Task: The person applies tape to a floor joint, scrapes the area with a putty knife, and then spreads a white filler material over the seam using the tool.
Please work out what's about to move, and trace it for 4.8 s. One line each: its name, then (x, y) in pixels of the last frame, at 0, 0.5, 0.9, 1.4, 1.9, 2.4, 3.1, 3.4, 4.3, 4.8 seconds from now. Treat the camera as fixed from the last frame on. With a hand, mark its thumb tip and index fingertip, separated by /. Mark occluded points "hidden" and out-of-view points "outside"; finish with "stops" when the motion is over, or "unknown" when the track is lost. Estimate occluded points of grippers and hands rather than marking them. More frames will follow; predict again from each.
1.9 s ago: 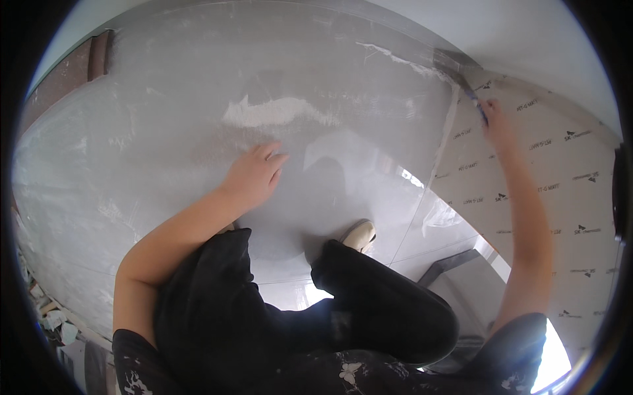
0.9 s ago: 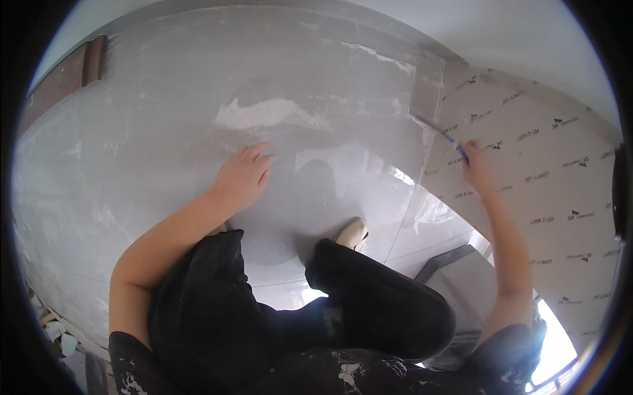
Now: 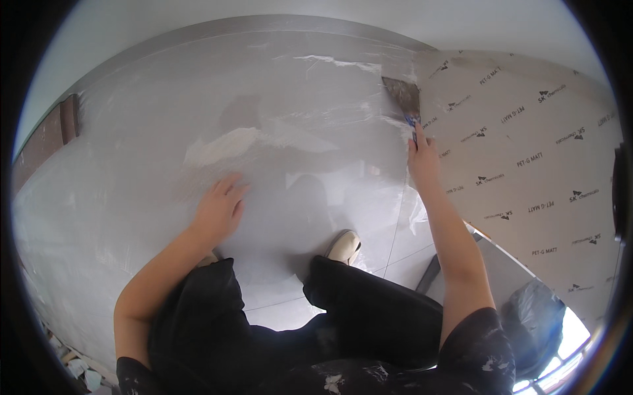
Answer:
putty knife with blue handle: (408, 111) (405, 111) (406, 119) (416, 92) (423, 62) (423, 69) (413, 98) (414, 89) (416, 84) (412, 97)
right hand: (411, 142)/(419, 125) (405, 144)/(412, 126) (409, 151)/(416, 134) (425, 120)/(428, 103) (436, 87)/(437, 73) (444, 87)/(440, 70) (420, 122)/(424, 105) (424, 117)/(428, 101) (428, 106)/(432, 92) (436, 111)/(435, 100)

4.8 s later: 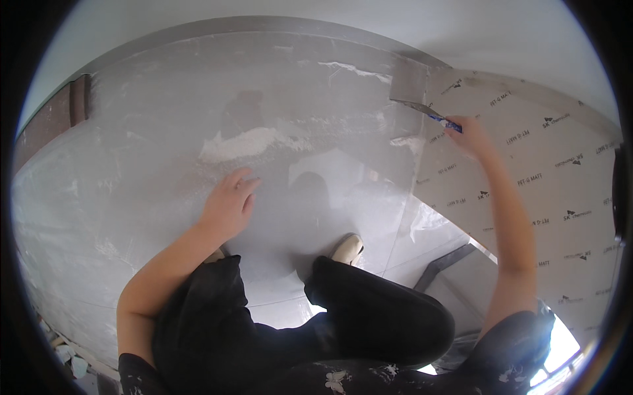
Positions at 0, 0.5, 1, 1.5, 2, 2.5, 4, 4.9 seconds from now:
putty knife with blue handle: (426, 111) (424, 90) (429, 123) (442, 166) (435, 173) (437, 176) (397, 197) (422, 143)
right hand: (448, 127)/(448, 115) (435, 119)/(439, 107) (434, 148)/(438, 132) (452, 183)/(450, 186) (442, 175)/(446, 183) (446, 177)/(450, 184) (407, 199)/(411, 208) (423, 144)/(429, 146)

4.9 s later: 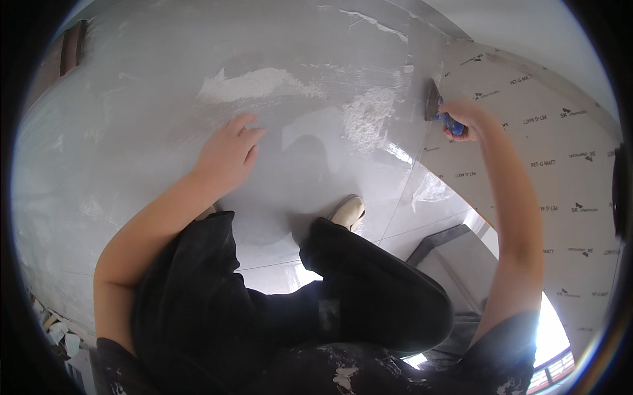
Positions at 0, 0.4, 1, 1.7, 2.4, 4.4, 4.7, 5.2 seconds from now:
putty knife with blue handle: (438, 110) (455, 98) (405, 181) (373, 136) (445, 57) (341, 110) (423, 166) (390, 128)
left hand: (250, 147)/(261, 132) (253, 144)/(265, 128) (234, 152)/(243, 136) (239, 154)/(248, 136) (240, 154)/(248, 139) (242, 151)/(253, 134) (239, 155)/(250, 137) (238, 155)/(248, 139)
right hand: (440, 110)/(445, 114) (450, 106)/(459, 109) (420, 210)/(423, 191) (411, 165)/(397, 144) (460, 72)/(456, 70) (371, 163)/(369, 134) (439, 198)/(449, 182) (421, 153)/(421, 137)

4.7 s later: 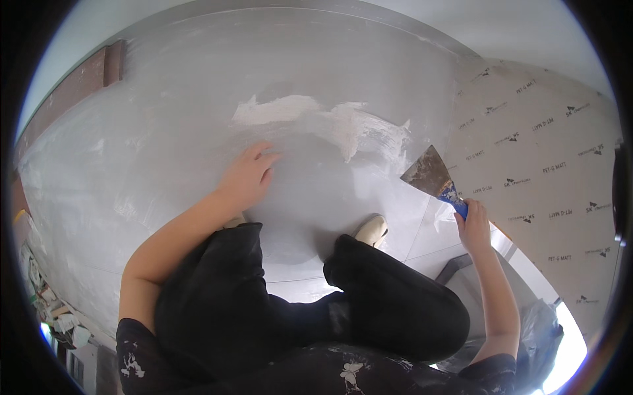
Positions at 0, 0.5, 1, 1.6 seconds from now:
putty knife with blue handle: (439, 183) (406, 148) (439, 141) (374, 128)
left hand: (268, 172)/(278, 157) (267, 172)/(276, 159) (266, 175)/(274, 161) (285, 181)/(297, 171)
right hand: (456, 213)/(465, 197) (437, 170)/(435, 154) (467, 166)/(465, 151) (417, 155)/(413, 140)

